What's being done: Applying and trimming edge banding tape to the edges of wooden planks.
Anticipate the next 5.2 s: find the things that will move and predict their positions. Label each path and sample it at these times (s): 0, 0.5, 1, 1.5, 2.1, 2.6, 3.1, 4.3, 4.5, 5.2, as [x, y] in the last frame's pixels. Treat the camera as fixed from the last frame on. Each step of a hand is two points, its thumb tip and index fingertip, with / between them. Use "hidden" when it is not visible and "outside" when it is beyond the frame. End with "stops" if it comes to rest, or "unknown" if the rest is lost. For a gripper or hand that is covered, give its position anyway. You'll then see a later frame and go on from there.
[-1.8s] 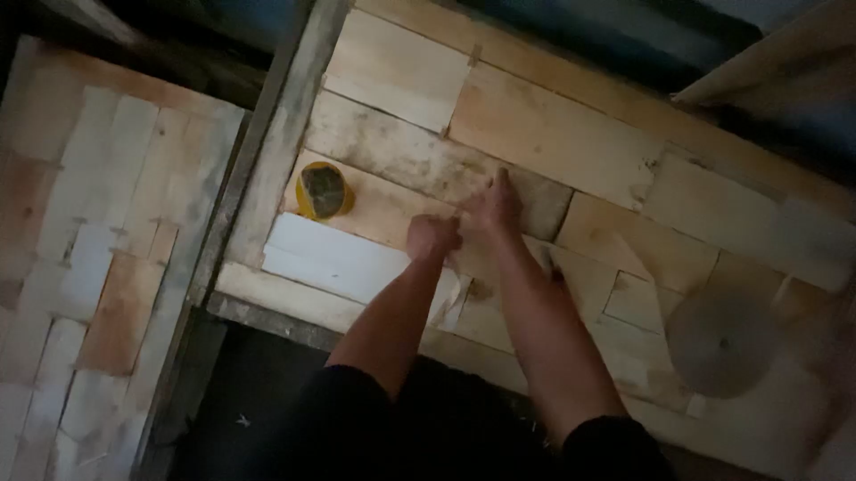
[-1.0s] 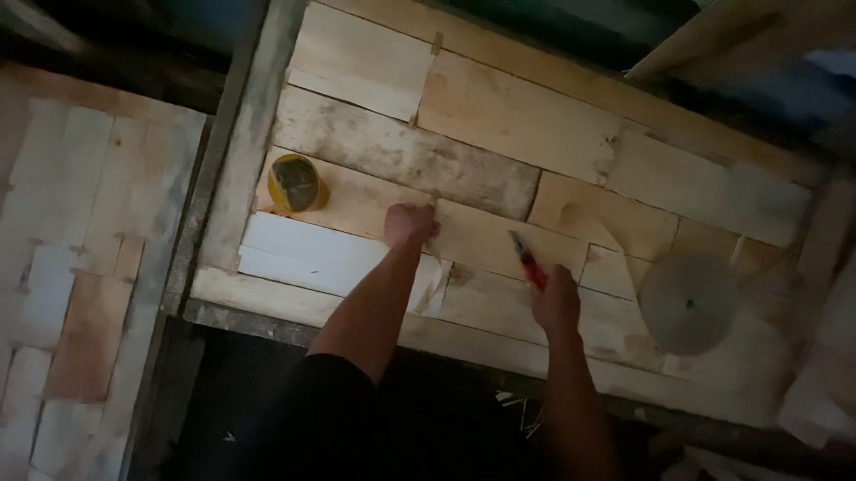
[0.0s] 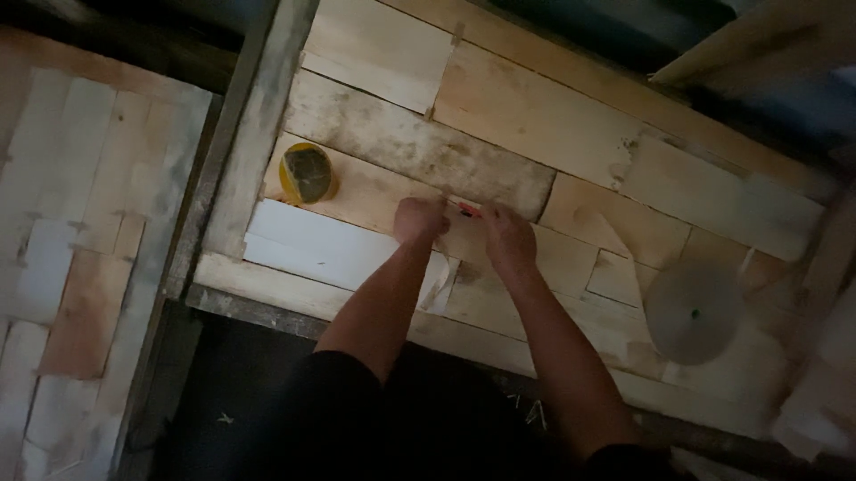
red utility knife: [469, 210] [467, 212] [470, 215] [473, 215] [479, 219] [484, 215] [618, 279] [618, 295] stops
short strip of beige edge banding tape: [443, 273] [443, 273] [439, 274] [437, 275] [440, 274] [445, 272] [449, 268] [453, 258] stops
left hand: [446, 196]/[441, 222] [445, 212]/[435, 225] [443, 203]/[429, 222] [440, 223]/[430, 225] [440, 203]/[439, 217] [444, 225]/[436, 225] [451, 197]/[449, 217] [448, 208]/[442, 212] [448, 206]/[444, 210] [443, 203]/[444, 209]
right hand: [492, 223]/[487, 208] [493, 229]/[484, 209] [501, 233]/[488, 213] [499, 229]/[489, 212] [503, 238]/[491, 214] [495, 231]/[489, 210] [606, 301]/[620, 289] [576, 269]/[602, 267] [575, 269]/[596, 265] [521, 277]/[548, 249]

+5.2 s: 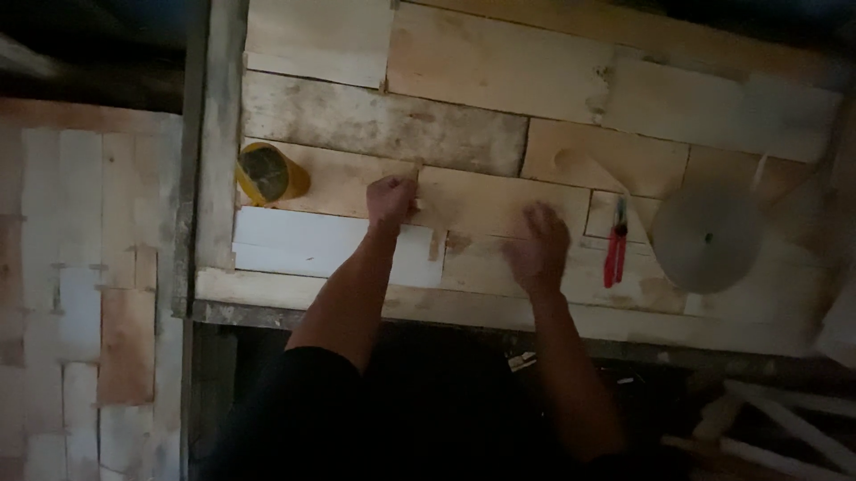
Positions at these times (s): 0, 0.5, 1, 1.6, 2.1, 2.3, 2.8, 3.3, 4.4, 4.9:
short strip of beige edge banding tape: [435, 237] [433, 237] [434, 235] [438, 229] [435, 231] [436, 230] [429, 226] [356, 276] [347, 307] [347, 307]
left hand: [411, 183]/[414, 189] [414, 179]/[413, 190] [413, 184]/[414, 190] [413, 181]/[409, 196] [413, 178]/[412, 193] [410, 183]/[412, 192] [407, 193]/[410, 201] [319, 250]/[320, 258] [434, 283]/[411, 256] [439, 279]/[415, 235]
right hand: [504, 245]/[527, 211] [488, 232]/[500, 204] [491, 230]/[501, 200] [434, 169]/[439, 164] [416, 160]/[431, 158] [416, 160]/[430, 154] [413, 163]/[431, 155] [421, 155]/[429, 149] [433, 152]/[431, 154] [431, 170]/[435, 168]

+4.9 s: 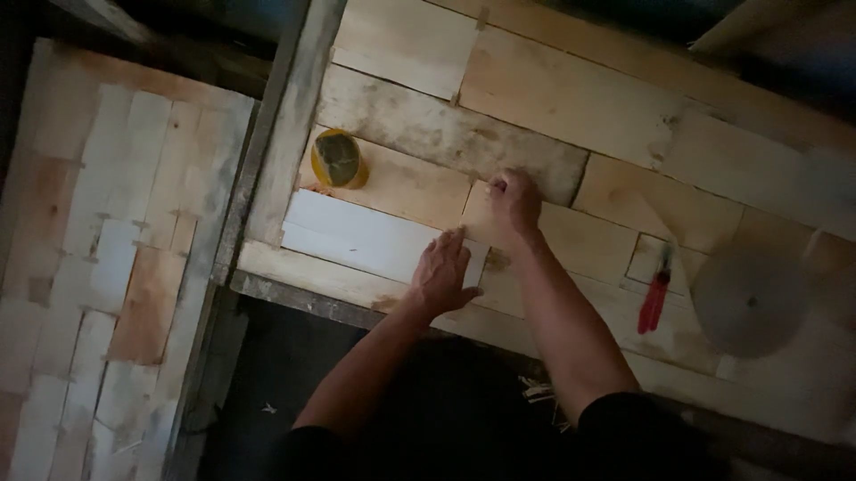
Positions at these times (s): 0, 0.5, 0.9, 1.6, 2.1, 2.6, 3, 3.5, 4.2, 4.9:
short strip of beige edge banding tape: [387, 303] [387, 303] [387, 303] hidden hidden [440, 258] [386, 280] [381, 298] [416, 334] [387, 313]
left hand: [479, 293]/[463, 247] [480, 291]/[462, 243] [481, 290]/[465, 245] [485, 286]/[472, 243] [487, 288]/[475, 244] [462, 260]/[450, 224] [369, 239]/[371, 233] [366, 272]/[373, 272] [417, 293]/[420, 287] [389, 254]/[393, 260]
right hand: [489, 188]/[492, 187] [471, 175]/[496, 168] [478, 170]/[497, 170] [489, 113]/[475, 131] [500, 131]/[479, 136] [482, 216]/[491, 183] [444, 252]/[465, 209] [434, 258]/[437, 236] [417, 305]/[421, 294] [393, 266]/[422, 220]

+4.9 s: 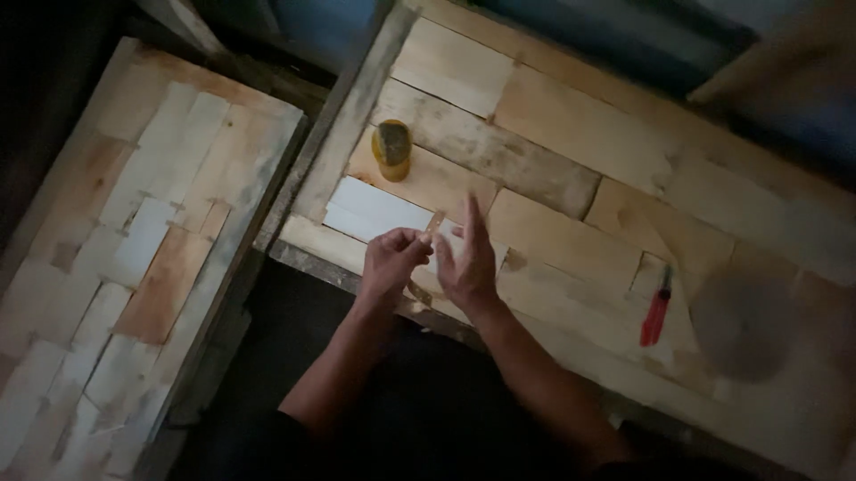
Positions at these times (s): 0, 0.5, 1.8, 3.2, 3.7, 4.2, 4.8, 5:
short strip of beige edge banding tape: [420, 287] [418, 202] [424, 178] [433, 282] [381, 316] [477, 251] [479, 244] [480, 243]
left hand: [428, 235]/[429, 243] [410, 194]/[415, 194] [391, 161]/[372, 166] [432, 246]/[435, 248] [400, 260]/[394, 268] [476, 257]/[473, 265] [481, 246]/[475, 259] [480, 248]/[476, 257]
right hand: [438, 235]/[471, 195] [417, 194]/[414, 206] [437, 192]/[442, 202] [448, 261]/[431, 261] [496, 249]/[495, 245] [496, 232]/[495, 232] [486, 234]/[490, 231] [486, 233]/[490, 233]

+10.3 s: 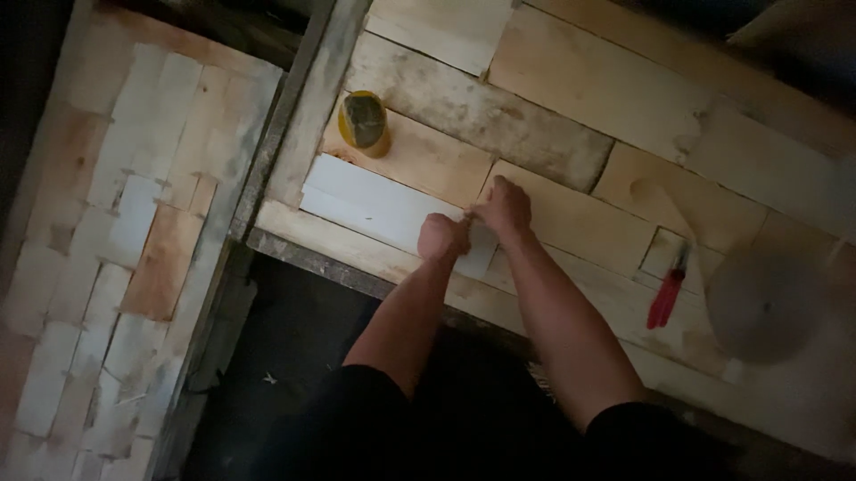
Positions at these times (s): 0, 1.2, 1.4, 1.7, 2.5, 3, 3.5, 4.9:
red utility knife: [667, 290] [681, 271] [672, 275] [680, 285] [490, 226] [485, 228] [485, 228] [517, 236]
left hand: [475, 213]/[451, 239] [467, 211]/[456, 238] [470, 208]/[452, 236] [470, 202]/[449, 233] [471, 208]/[451, 232] [467, 217]/[444, 229] [466, 226]/[449, 234] [459, 240]/[453, 234]
right hand: [468, 211]/[491, 198] [659, 280]/[672, 280] [661, 283]/[688, 295] [661, 298]/[682, 297] [505, 236]/[499, 221] [499, 233]/[496, 221] [503, 240]/[496, 224] [528, 247]/[522, 233]

